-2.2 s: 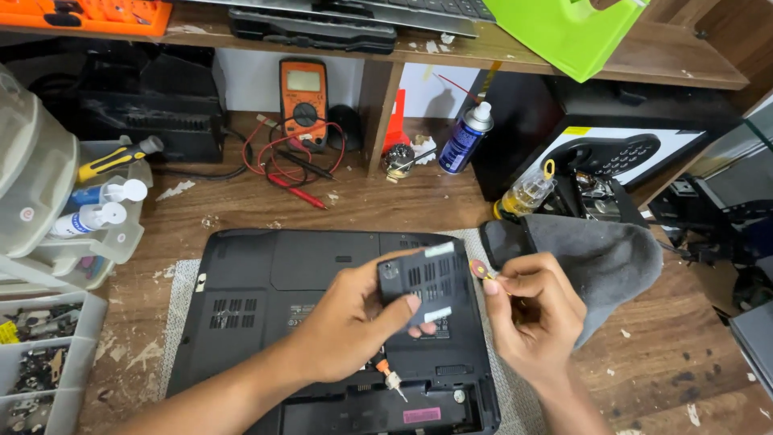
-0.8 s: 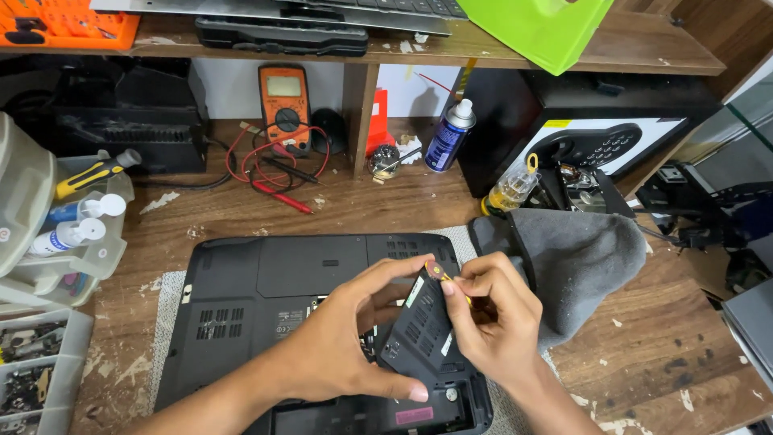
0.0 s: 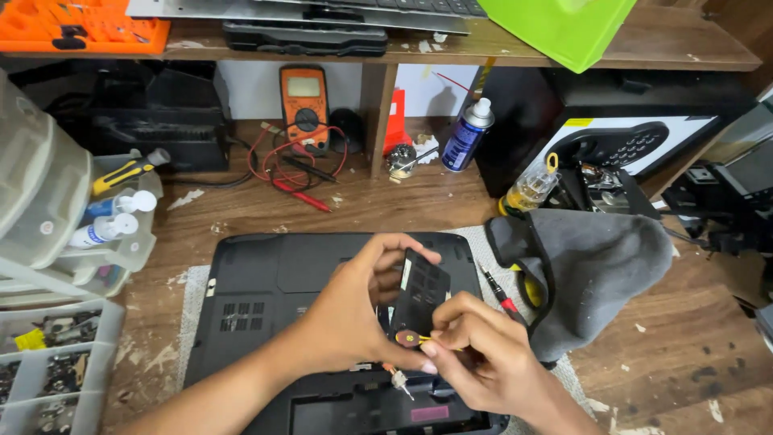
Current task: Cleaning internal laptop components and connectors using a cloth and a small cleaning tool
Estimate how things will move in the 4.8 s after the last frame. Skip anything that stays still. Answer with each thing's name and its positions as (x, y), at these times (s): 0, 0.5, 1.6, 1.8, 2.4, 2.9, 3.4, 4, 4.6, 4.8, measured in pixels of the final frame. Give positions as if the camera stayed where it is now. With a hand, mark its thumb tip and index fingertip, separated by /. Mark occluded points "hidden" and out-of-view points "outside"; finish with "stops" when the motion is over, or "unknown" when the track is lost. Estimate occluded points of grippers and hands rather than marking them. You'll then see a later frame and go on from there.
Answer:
black vented laptop cover panel: (419, 300) (422, 302) (426, 298) (422, 293) (425, 298) (421, 291) (416, 278) (424, 288) (421, 283) (418, 282)
yellow toothbrush: (423, 340) (421, 344) (441, 329) (455, 322) (446, 325) (470, 298) (437, 329) (430, 329) (444, 312) (453, 304)
left hand: (433, 363)/(426, 259) (433, 372)/(429, 265) (439, 362)/(424, 248) (435, 357)/(415, 237) (437, 360)/(420, 246) (432, 359)/(409, 236) (436, 349)/(398, 233) (440, 360)/(420, 246) (435, 356)/(400, 238) (434, 355)/(392, 232)
right hand: (429, 344)/(454, 353) (426, 347)/(454, 355) (442, 336)/(470, 344) (457, 326)/(488, 339) (448, 332)/(476, 341) (473, 303)/(500, 321) (441, 335)/(464, 344) (431, 334)/(455, 344) (447, 316)/(474, 333) (456, 310)/(480, 329)

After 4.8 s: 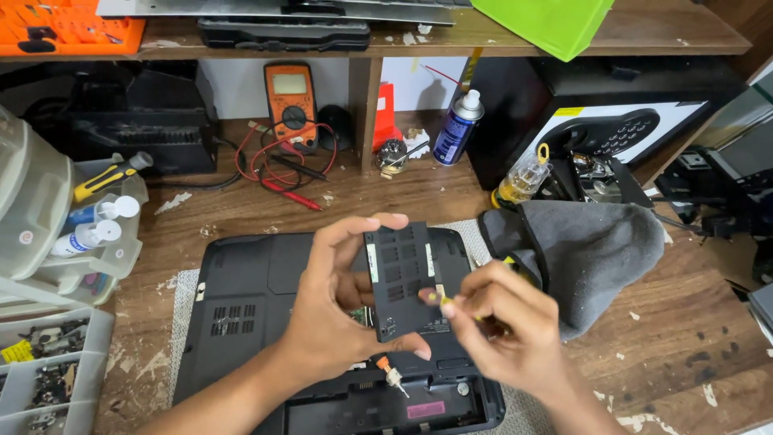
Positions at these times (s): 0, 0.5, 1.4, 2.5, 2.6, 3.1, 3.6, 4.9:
black vented laptop cover panel: (403, 280) (398, 275) (421, 309) (426, 351) (425, 348) (428, 358) (420, 357) (413, 319)
yellow toothbrush: (442, 301) (443, 311) (471, 285) (462, 303) (463, 303) (459, 302) (456, 309) (473, 302)
left hand: (422, 354)/(376, 231) (422, 343)/(370, 226) (424, 375)/(423, 251) (413, 415)/(450, 289) (413, 412)/(449, 287) (413, 421)/(457, 299) (405, 421)/(452, 277) (397, 387)/(425, 227)
right hand: (445, 307)/(470, 325) (445, 319)/(465, 328) (469, 290)/(501, 312) (463, 309)/(487, 318) (462, 307)/(486, 316) (458, 307)/(482, 316) (455, 313)/(485, 324) (473, 304)/(506, 315)

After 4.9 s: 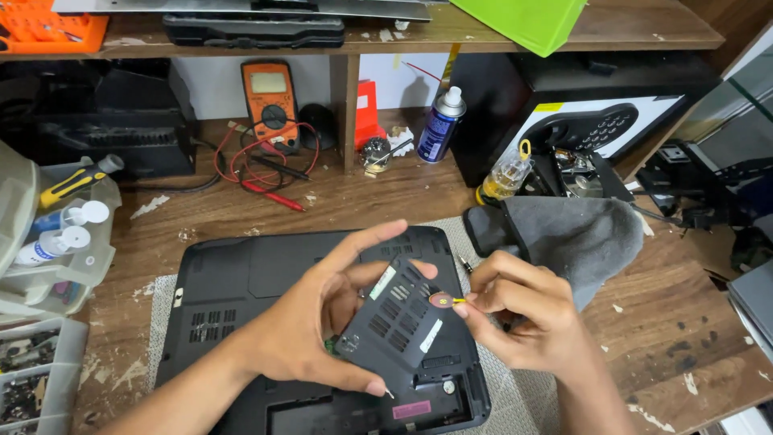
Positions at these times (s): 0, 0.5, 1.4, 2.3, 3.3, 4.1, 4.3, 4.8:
black vented laptop cover panel: (394, 321) (402, 347) (395, 328) (393, 324) (398, 331) (397, 331) (400, 343) (401, 360)
yellow toothbrush: (457, 301) (449, 304) (451, 310) (451, 317) (445, 312) (438, 317) (430, 314) (438, 316)
left hand: (377, 391)/(406, 227) (379, 415)/(427, 282) (385, 397)/(419, 269) (386, 393)/(416, 268) (385, 402)/(421, 273) (391, 399)/(421, 274) (392, 407)/(429, 281) (386, 422)/(432, 294)
right hand: (457, 304)/(490, 314) (449, 307)/(476, 315) (452, 315)/(482, 324) (452, 323)/(484, 330) (444, 318)/(474, 324) (437, 322)/(471, 326) (431, 320)/(457, 326) (437, 321)/(464, 327)

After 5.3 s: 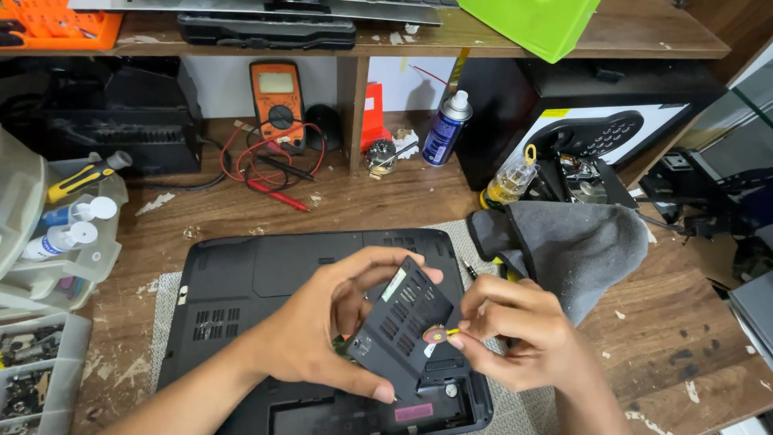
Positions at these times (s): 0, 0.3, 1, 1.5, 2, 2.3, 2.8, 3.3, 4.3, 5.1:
black vented laptop cover panel: (401, 324) (406, 343) (404, 329) (401, 314) (399, 296) (407, 306) (414, 324) (410, 317) (411, 319) (405, 306)
yellow toothbrush: (452, 332) (446, 344) (424, 324) (429, 339) (433, 326) (414, 334) (417, 341) (426, 335) (425, 317) (435, 335)
left hand: (392, 394)/(422, 265) (392, 408)/(438, 280) (402, 395)/(431, 270) (398, 384)/(418, 257) (409, 361)/(391, 249) (418, 367)/(403, 260) (417, 390)/(418, 279) (415, 383)/(410, 270) (414, 388)/(417, 272) (411, 374)/(405, 255)
right hand: (449, 337)/(484, 343) (446, 349)/(479, 351) (424, 330)/(453, 336) (429, 345)/(458, 346) (433, 334)/(463, 342) (413, 342)/(442, 348) (418, 347)/(443, 351) (426, 339)/(455, 350) (426, 323)/(452, 333) (432, 342)/(467, 346)

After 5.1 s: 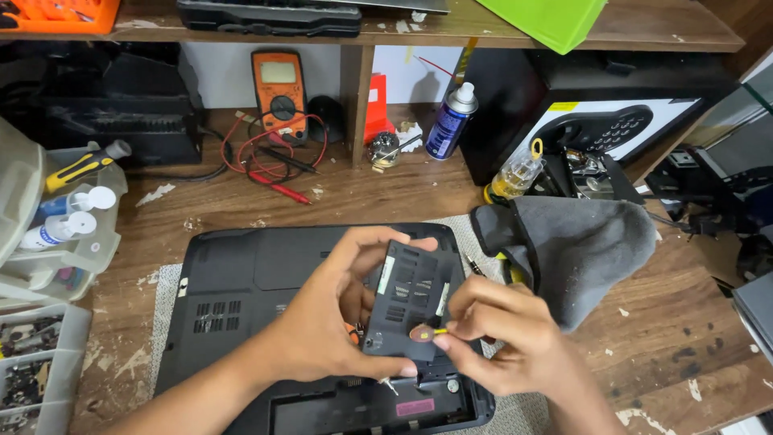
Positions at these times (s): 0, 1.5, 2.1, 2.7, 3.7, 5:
black vented laptop cover panel: (409, 302) (417, 337) (418, 347) (413, 313) (390, 275) (386, 259)
yellow toothbrush: (438, 331) (456, 289) (446, 287) (403, 348) (443, 333) (512, 273)
left hand: (415, 371)/(409, 249) (410, 405)/(434, 283) (408, 413)/(441, 295) (415, 381)/(421, 273) (399, 343)/(381, 224) (383, 281)/(376, 209)
right hand: (436, 339)/(471, 343) (453, 296)/(475, 308) (444, 293)/(468, 309) (402, 356)/(429, 357) (439, 339)/(472, 343) (493, 229)/(504, 215)

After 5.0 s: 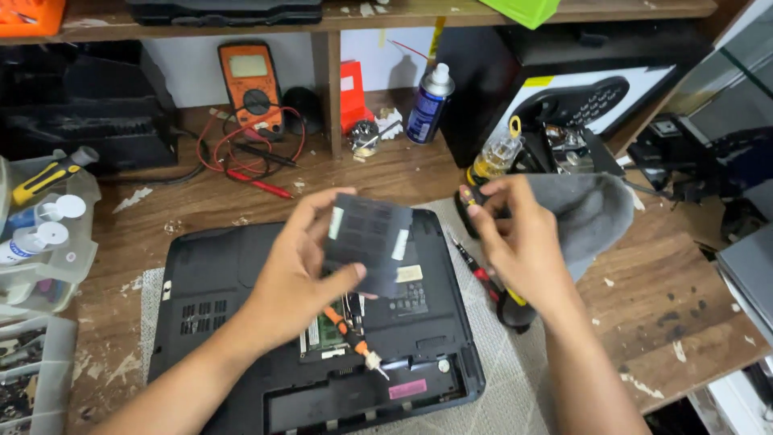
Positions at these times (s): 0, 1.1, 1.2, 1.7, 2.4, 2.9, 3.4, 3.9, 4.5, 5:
black vented laptop cover panel: (367, 245) (374, 261) (370, 262) (367, 256) (360, 255) (360, 250) (363, 252) (367, 262) stops
yellow toothbrush: (493, 250) (455, 294) (455, 294) (455, 294) (455, 280) (459, 279) (373, 252) (350, 255) (386, 227) (361, 247)
red and black craft knife: (477, 269) (461, 241) (448, 249) (468, 253) (449, 285) (449, 285) (449, 285) (449, 285) (449, 285) hidden
left hand: (366, 268)/(353, 196) (375, 298)/(361, 200) (375, 294)/(360, 200) (374, 282)/(371, 214) (363, 272)/(373, 216) (361, 269)/(370, 218) (366, 273)/(371, 219) (369, 287)/(377, 226) (373, 278)/(375, 218) (370, 279)/(371, 217)
right hand: (474, 209)/(484, 194) (453, 246)/(431, 225) (445, 262)/(420, 229) (465, 242)/(462, 213) (470, 263)/(447, 237) (469, 261)/(459, 238) (424, 269)/(399, 247) (399, 270)/(384, 259) (442, 241)/(433, 235) (403, 261)/(403, 255)

